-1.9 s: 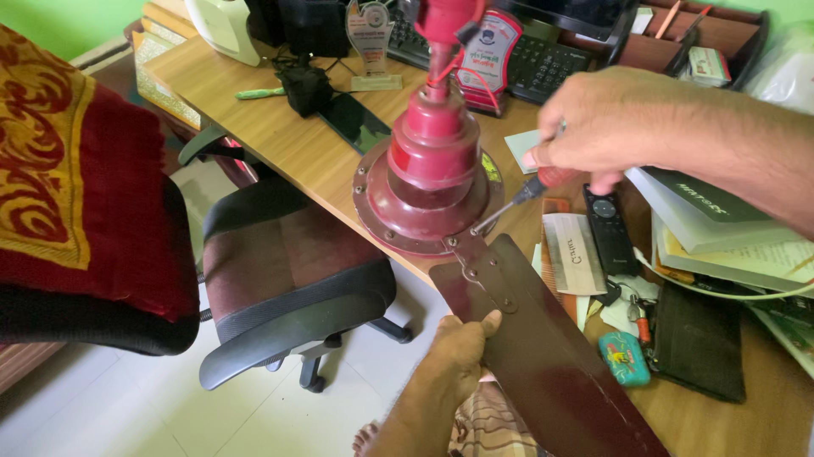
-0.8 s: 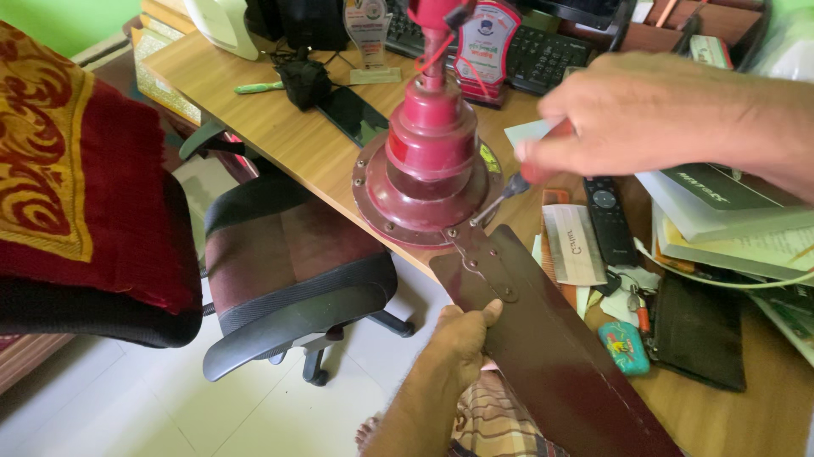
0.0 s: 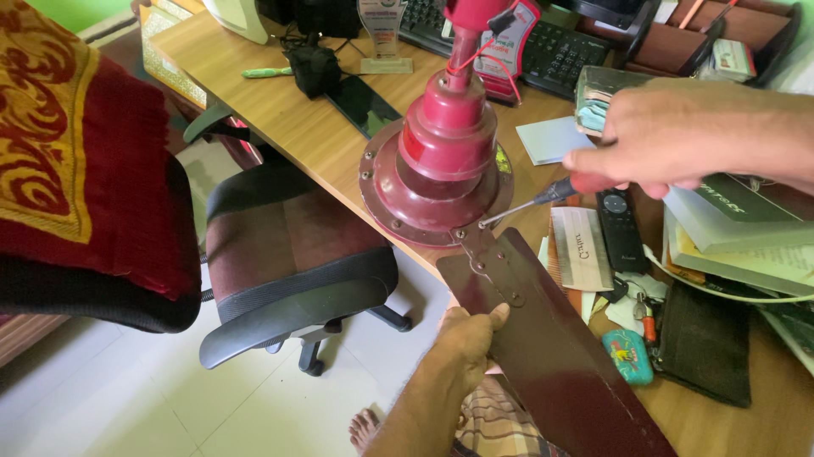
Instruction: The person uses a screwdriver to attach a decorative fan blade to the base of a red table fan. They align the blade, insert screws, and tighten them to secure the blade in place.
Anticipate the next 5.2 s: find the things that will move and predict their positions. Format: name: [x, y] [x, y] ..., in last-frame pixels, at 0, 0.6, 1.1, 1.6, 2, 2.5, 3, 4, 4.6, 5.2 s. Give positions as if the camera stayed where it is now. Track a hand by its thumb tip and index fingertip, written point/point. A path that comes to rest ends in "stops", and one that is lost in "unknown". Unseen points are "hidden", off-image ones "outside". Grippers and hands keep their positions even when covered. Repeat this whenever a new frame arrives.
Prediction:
red-handled screwdriver: [560, 189] [546, 203] [550, 174] [534, 181] [540, 179] [525, 183] [551, 169] [531, 138] [523, 181] [524, 183]
maroon fan blade: [556, 352] [560, 349] [556, 345] [556, 342] [553, 339] [555, 339] [556, 338] [558, 333] stops
left hand: [507, 307]/[498, 306] [506, 302]/[497, 304] [502, 298]/[496, 311] [505, 298]/[499, 307] [503, 296]/[496, 305] [509, 300]/[506, 308] [506, 297]/[496, 308] [509, 290]/[508, 290] [508, 290]/[495, 295] [509, 289]/[497, 297]
right hand: [574, 165]/[644, 185] [580, 211]/[607, 198] [581, 183]/[583, 165] [549, 168]/[579, 157] [561, 190]/[552, 162] [542, 175]/[583, 171] [584, 179]/[568, 138] [545, 152]/[553, 126] [548, 188]/[550, 161] [550, 192]/[551, 163]

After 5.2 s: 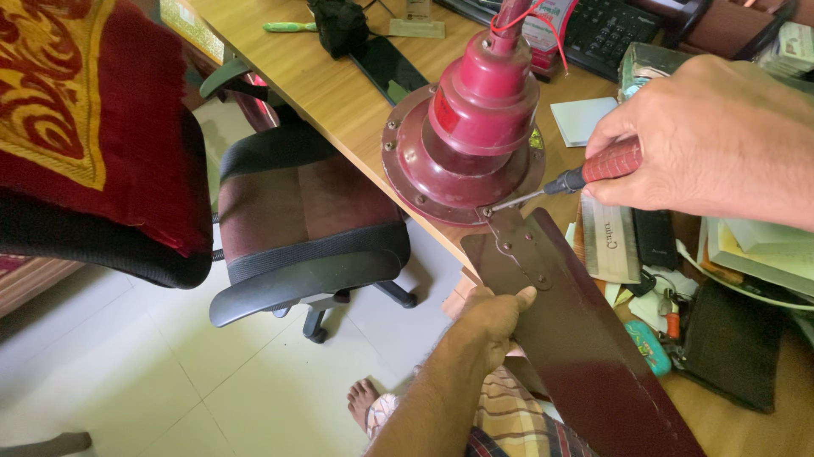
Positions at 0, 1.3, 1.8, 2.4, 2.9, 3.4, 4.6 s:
red-handled screwdriver: [572, 180] [557, 177] [562, 184] [530, 180] [544, 179] [556, 185] [528, 161]
red fan motor base: [471, 133] [465, 137] [459, 143] [453, 139] stops
maroon fan blade: [581, 340] [577, 355] [557, 358] [551, 348] [544, 337] [550, 337] [551, 345]
left hand: [533, 289]/[518, 296] [415, 189]/[400, 192] [412, 194]/[405, 207] [406, 192]/[414, 202] stops
right hand: [602, 194]/[605, 162] [600, 195]/[598, 177] [574, 174]/[609, 187] [611, 179]/[526, 176] [593, 187]/[577, 166] [571, 212]/[571, 153] [540, 153]/[565, 137]

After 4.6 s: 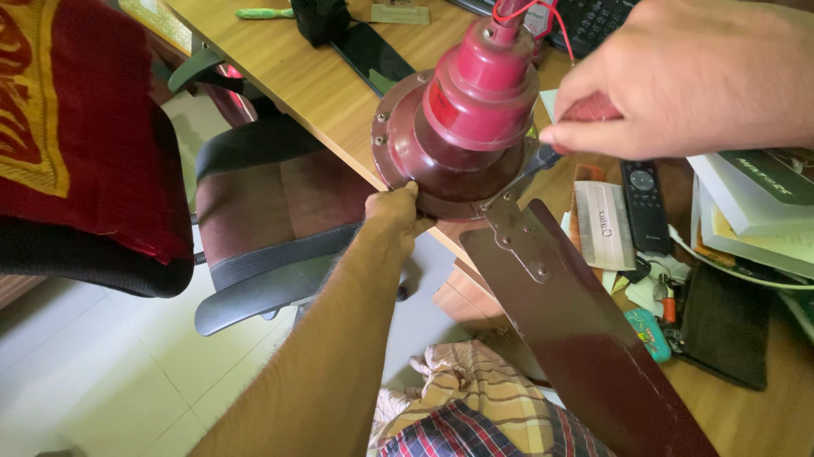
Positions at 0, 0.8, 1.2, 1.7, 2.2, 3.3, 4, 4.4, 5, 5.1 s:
red-handled screwdriver: [551, 151] [596, 121] [560, 214] [526, 234] [508, 252] [416, 308] [268, 435] outside outside outside
maroon fan blade: [588, 335] [582, 343] [578, 362] stops
black and maroon office chair: [282, 203] [282, 203] [282, 203] [282, 203] [292, 207] [157, 216] stops
left hand: [413, 181]/[419, 189] [404, 185]/[409, 195] [332, 233]/[346, 248] [308, 257]/[312, 268] [282, 276]/[296, 284] [151, 292]/[176, 281] outside outside outside outside
right hand: [565, 143]/[587, 127] [637, 128]/[637, 115] [606, 228]/[581, 229] [571, 252]/[549, 250] [548, 271]/[529, 270] [454, 336]/[444, 322] outside/[298, 435] outside outside outside

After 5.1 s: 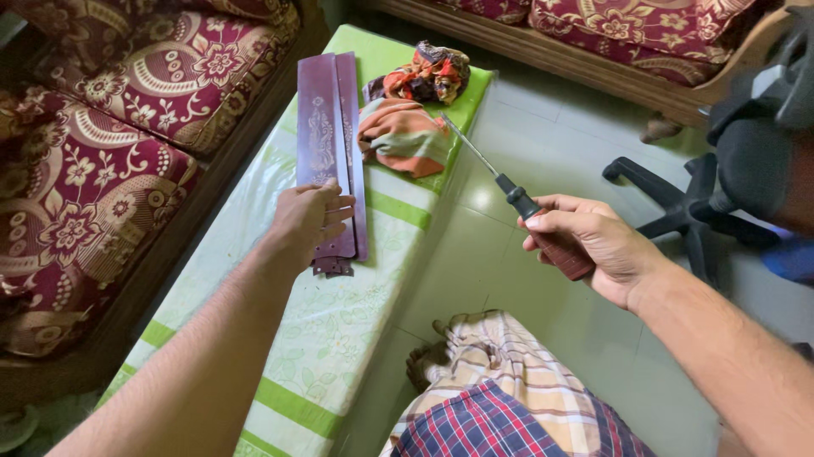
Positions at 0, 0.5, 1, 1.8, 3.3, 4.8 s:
red-handled screwdriver: [524, 203] [414, 187] [432, 177] outside outside outside
left hand: [334, 183]/[341, 192] [253, 212]/[260, 220] [306, 169]/[314, 179] [673, 107]/[664, 125] outside outside
right hand: [537, 221]/[528, 217] [416, 198]/[417, 201] [434, 188]/[434, 195] [809, 219]/[790, 218] outside outside

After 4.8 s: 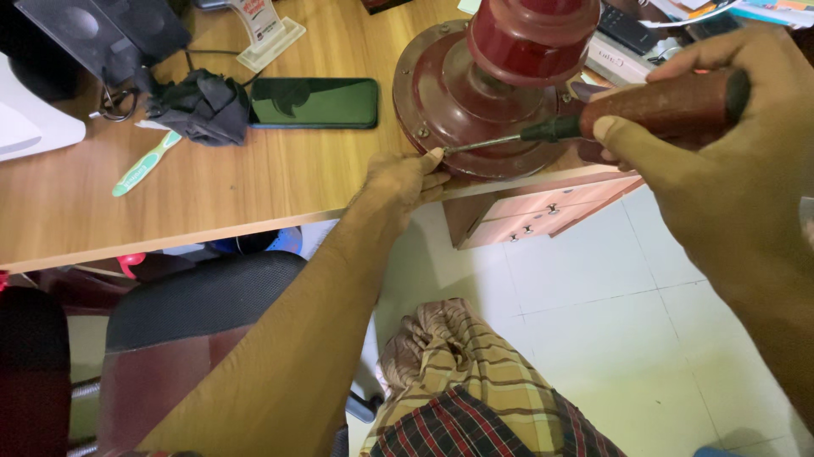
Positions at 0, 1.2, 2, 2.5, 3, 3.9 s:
red-handled screwdriver: [579, 124] [562, 106] [591, 84] [595, 94] [603, 97] [601, 53]
red fan motor base: [499, 79] [501, 77] [506, 67] [506, 61] [513, 62] [518, 57]
maroon fan blade: [604, 146] [604, 146] [604, 146] [645, 146] [658, 172] [714, 211]
left hand: [438, 149]/[442, 160] [439, 152]/[436, 163] [453, 142]/[447, 141] [444, 147]/[446, 134] [446, 112]/[426, 102] [444, 101]/[422, 84]
right hand: [613, 118]/[673, 85] [596, 102]/[649, 45] [629, 79]/[678, 30] [627, 88]/[679, 40] [635, 88]/[675, 53] [639, 25]/outside

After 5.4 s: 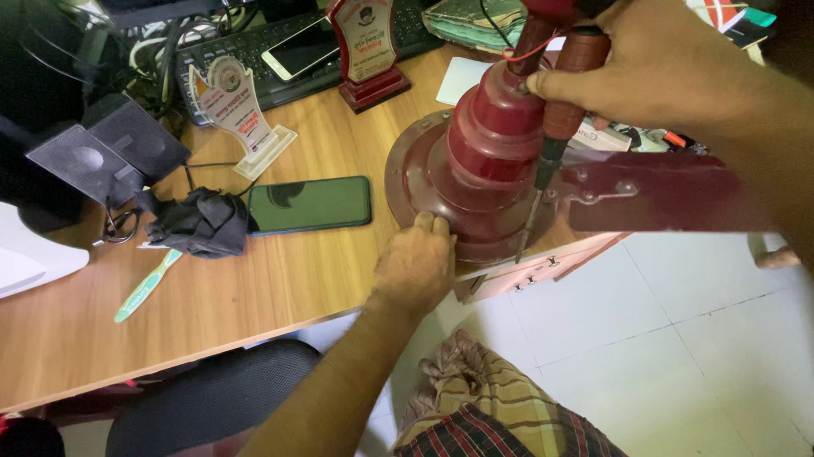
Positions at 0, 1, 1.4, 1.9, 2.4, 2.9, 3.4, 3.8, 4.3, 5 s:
red-handled screwdriver: [553, 146] [552, 138] [598, 172] [629, 229] [573, 281] [577, 296] [573, 291] [569, 289] [561, 286] [559, 290]
red fan motor base: [481, 165] [479, 164] [489, 165] [482, 171] [483, 167] [488, 159] [480, 160] [490, 165] stops
maroon fan blade: [674, 193] [651, 150] [648, 183] outside [789, 166] [787, 157] [765, 161] [754, 169] [740, 168] [702, 163]
left hand: [453, 238]/[438, 234] [476, 248]/[460, 253] [483, 252]/[472, 240] [485, 245]/[465, 229] [482, 246]/[465, 236] [480, 243]/[457, 224] [465, 238]/[462, 253] [467, 225]/[454, 224] [487, 255]/[481, 242] [482, 255]/[468, 234]
right hand: [539, 88]/[549, 49] [531, 70]/[539, 32] [609, 109]/[624, 100] [650, 183]/[657, 181] [546, 252]/[556, 237] [527, 259]/[530, 236] [525, 262]/[525, 242] [521, 258]/[523, 240] [513, 250]/[513, 232] [511, 253]/[509, 234]

